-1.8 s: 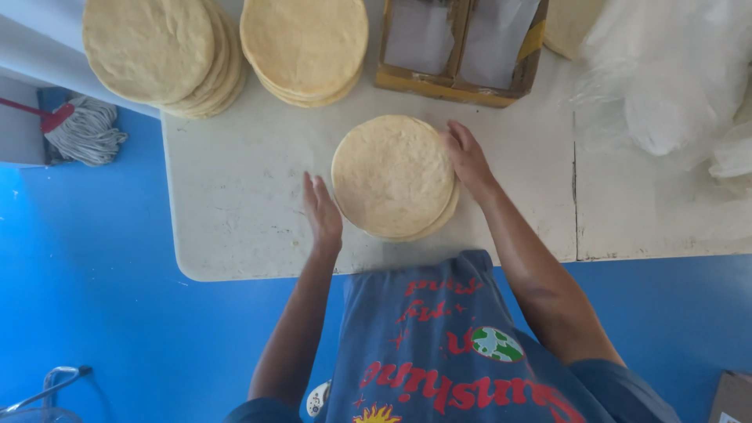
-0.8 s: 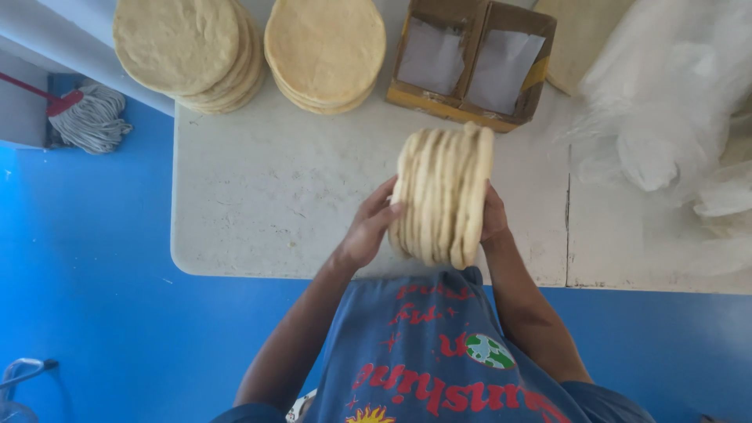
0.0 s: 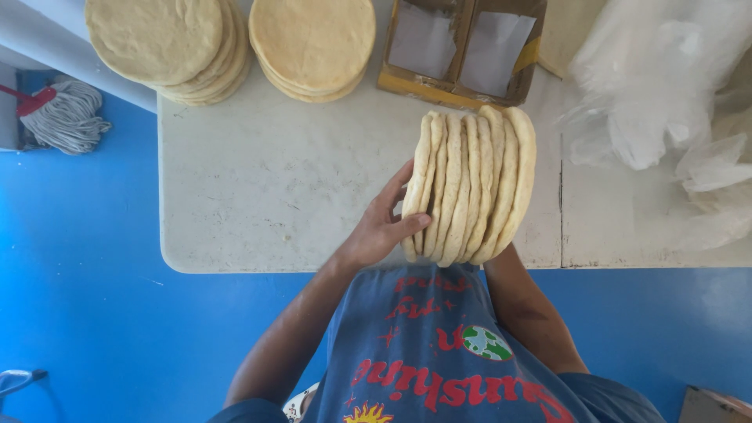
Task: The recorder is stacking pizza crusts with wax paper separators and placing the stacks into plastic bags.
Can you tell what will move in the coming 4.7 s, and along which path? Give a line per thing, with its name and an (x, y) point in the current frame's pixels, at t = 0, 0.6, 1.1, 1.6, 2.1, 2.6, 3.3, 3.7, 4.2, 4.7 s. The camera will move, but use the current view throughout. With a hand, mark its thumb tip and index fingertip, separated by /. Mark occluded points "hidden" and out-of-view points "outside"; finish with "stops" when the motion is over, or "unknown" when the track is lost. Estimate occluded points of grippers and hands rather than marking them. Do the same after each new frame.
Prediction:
stack of pale pizza crusts: (469, 186) (461, 188) (434, 183) (430, 167) (408, 183) (403, 175) (403, 175) (403, 175) (403, 175) (389, 197)
clear plastic bag: hidden hidden hidden hidden hidden (651, 142) (474, 171) (398, 104) (372, 83) (364, 105)
left hand: (429, 219)/(416, 158) (435, 218)/(407, 160) (428, 211)/(383, 147) (391, 190)/(362, 136) (358, 165)/(354, 164) (384, 174)/(372, 156) (449, 164)/(444, 157) (267, 116)/(256, 94) (300, 109)/(267, 86) (355, 125)/(349, 106)
right hand: (480, 180)/(453, 168) (481, 168)/(451, 152) (472, 166)/(447, 155) (480, 153)/(461, 149) (447, 180)/(456, 168) (610, 170)/(613, 170) (495, 134)/(487, 120) (513, 72)/(509, 80) (451, 97)/(449, 96) (396, 132)/(394, 147)

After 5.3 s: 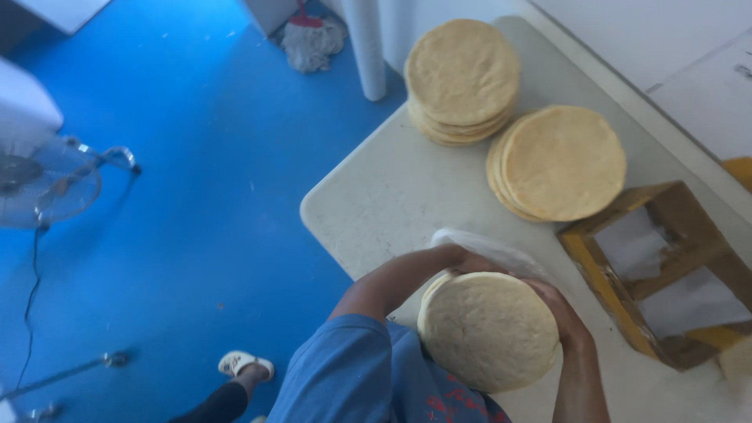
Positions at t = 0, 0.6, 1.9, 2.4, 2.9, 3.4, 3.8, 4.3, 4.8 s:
stack of pale pizza crusts: (488, 330) (475, 311) (473, 310) (473, 310) (473, 310) (506, 318) (571, 340) stops
clear plastic bag: (488, 253) (469, 242) (478, 301) (471, 310) (478, 311) (480, 309) (483, 303) (462, 325) (495, 315)
left hand: (508, 273)/(506, 271) (482, 264)/(488, 265) (425, 286)/(424, 271) (412, 290)/(420, 279) (469, 252)/(475, 249) (437, 281)/(447, 278) (413, 309)/(422, 282) (384, 329)/(395, 319) (413, 279)/(413, 276)
right hand: (520, 282)/(505, 285) (522, 272)/(505, 270) (527, 360)/(541, 353) (530, 370)/(531, 357) (562, 308)/(551, 300) (555, 313)/(535, 301) (517, 359)/(531, 345) (483, 422)/(499, 408) outside

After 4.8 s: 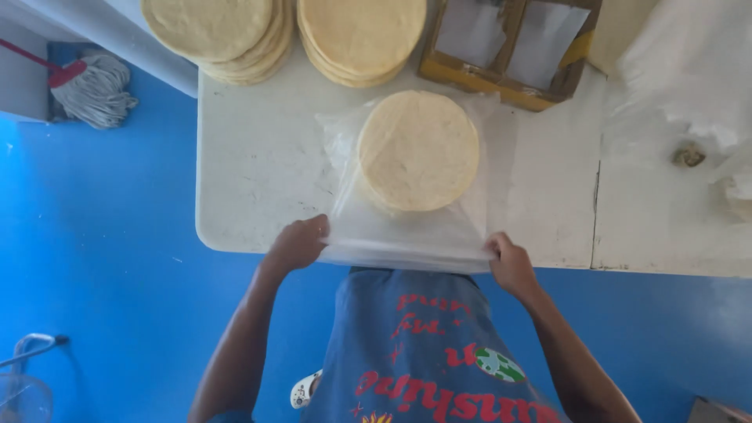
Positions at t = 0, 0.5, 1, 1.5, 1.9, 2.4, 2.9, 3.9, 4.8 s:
stack of pale pizza crusts: (418, 152) (418, 152) (432, 202) (492, 166) (425, 186) (407, 188) (423, 203) (415, 198) (415, 198)
clear plastic bag: (411, 186) (405, 210) (409, 217) (470, 185) (391, 193) (364, 183) (390, 172) (393, 163) (390, 178)
left hand: (322, 216)/(320, 214) (322, 252)/(305, 243) (345, 236)/(342, 233) (427, 219)/(424, 212) (288, 192)/(297, 170) (352, 181)/(354, 177) (402, 235)/(370, 208) (372, 147)/(364, 136) (384, 177)/(375, 168)
right hand: (496, 247)/(494, 238) (486, 259)/(496, 251) (467, 286)/(465, 285) (397, 253)/(396, 250) (468, 210)/(481, 189) (422, 147)/(425, 140) (443, 185)/(456, 165) (367, 136)/(360, 125) (348, 150)/(347, 153)

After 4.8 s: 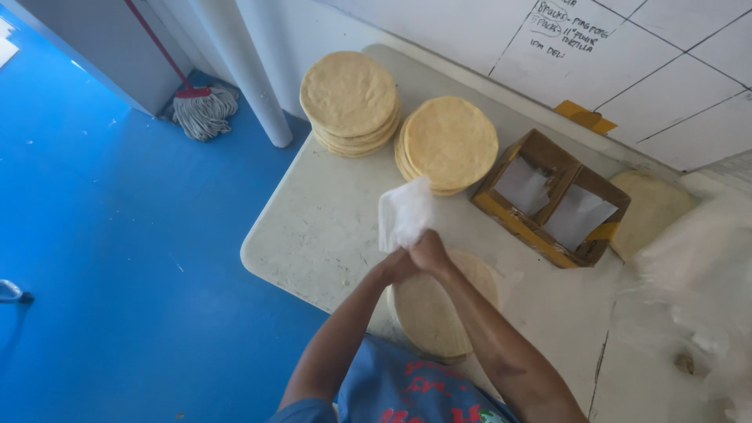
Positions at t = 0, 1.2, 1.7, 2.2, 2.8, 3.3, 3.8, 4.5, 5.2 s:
stack of pale pizza crusts: (444, 302) (444, 302) (444, 302) (445, 300) (437, 299) (435, 288) (467, 301) (492, 313) (447, 285)
clear plastic bag: (430, 270) (428, 264) (419, 286) (420, 302) (406, 301) (404, 293) (435, 299) (462, 301) (426, 244)
left hand: (427, 267)/(420, 256) (421, 253)/(422, 239) (431, 340)/(427, 335) (460, 256)/(454, 255) (444, 244)/(427, 240) (433, 235)/(428, 234) (446, 249)/(437, 245) (413, 295)/(424, 286) (416, 255)/(415, 254)
right hand: (407, 233)/(404, 235) (446, 243)/(450, 225) (501, 285)/(507, 277) (491, 339)/(481, 334) (486, 324)/(468, 322) (474, 304)/(470, 303) (498, 319)/(486, 313) (493, 362)/(471, 362) (473, 260)/(485, 269)

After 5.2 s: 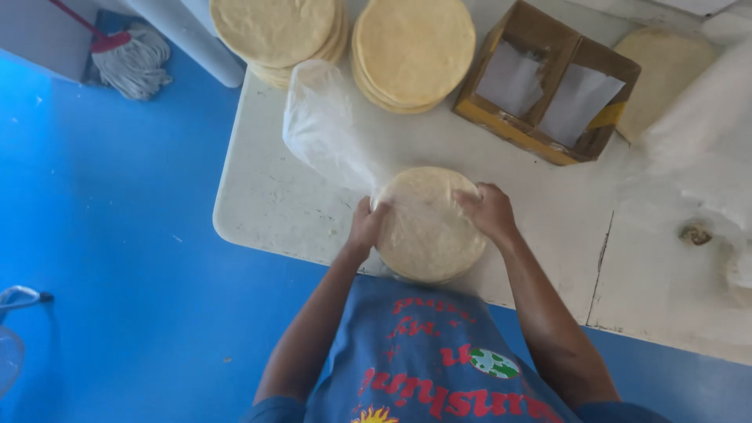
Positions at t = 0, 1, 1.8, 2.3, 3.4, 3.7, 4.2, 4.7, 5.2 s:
stack of pale pizza crusts: (430, 224) (430, 223) (424, 237) (425, 240) (426, 227) stops
clear plastic bag: (396, 188) (408, 177) (401, 205) (393, 208) (402, 201) (409, 203) (407, 213) (420, 219) (422, 217)
left hand: (387, 202)/(388, 199) (388, 169)/(372, 180) (394, 201)/(395, 187) (395, 183)/(397, 183) (388, 194)/(388, 176) (387, 189)/(384, 176) (404, 226)/(380, 196) (380, 200)/(376, 191) (374, 193)/(372, 197)
right hand: (452, 195)/(468, 198) (416, 178)/(432, 148) (362, 166)/(363, 161) (401, 198)/(418, 179) (354, 168)/(353, 159) (346, 159)/(340, 152) (335, 127)/(330, 126) (372, 142)/(371, 141) (399, 149)/(406, 151)

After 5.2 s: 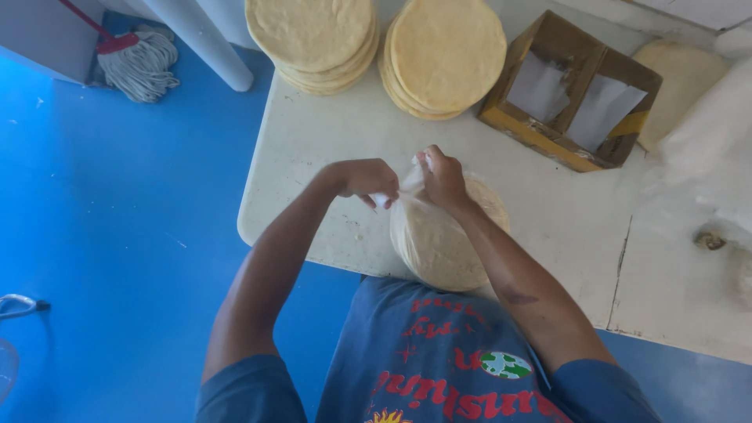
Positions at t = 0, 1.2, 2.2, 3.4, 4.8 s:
stack of pale pizza crusts: (451, 231) (451, 231) (450, 230) (723, 270) (723, 270)
clear plastic bag: (442, 223) (444, 221) (435, 223) (712, 258) (712, 258)
stack of golden pizza crusts: (444, 54) (444, 54) (444, 54) (444, 54) (482, 113)
left hand: (395, 197)/(393, 201) (402, 186)/(402, 185) (375, 173)/(384, 167) (533, 273)/(526, 257) (432, 84)/(415, 88)
right hand: (420, 156)/(426, 158) (404, 193)/(407, 181) (391, 204)/(398, 181) (601, 253)/(619, 245) (532, 127)/(516, 124)

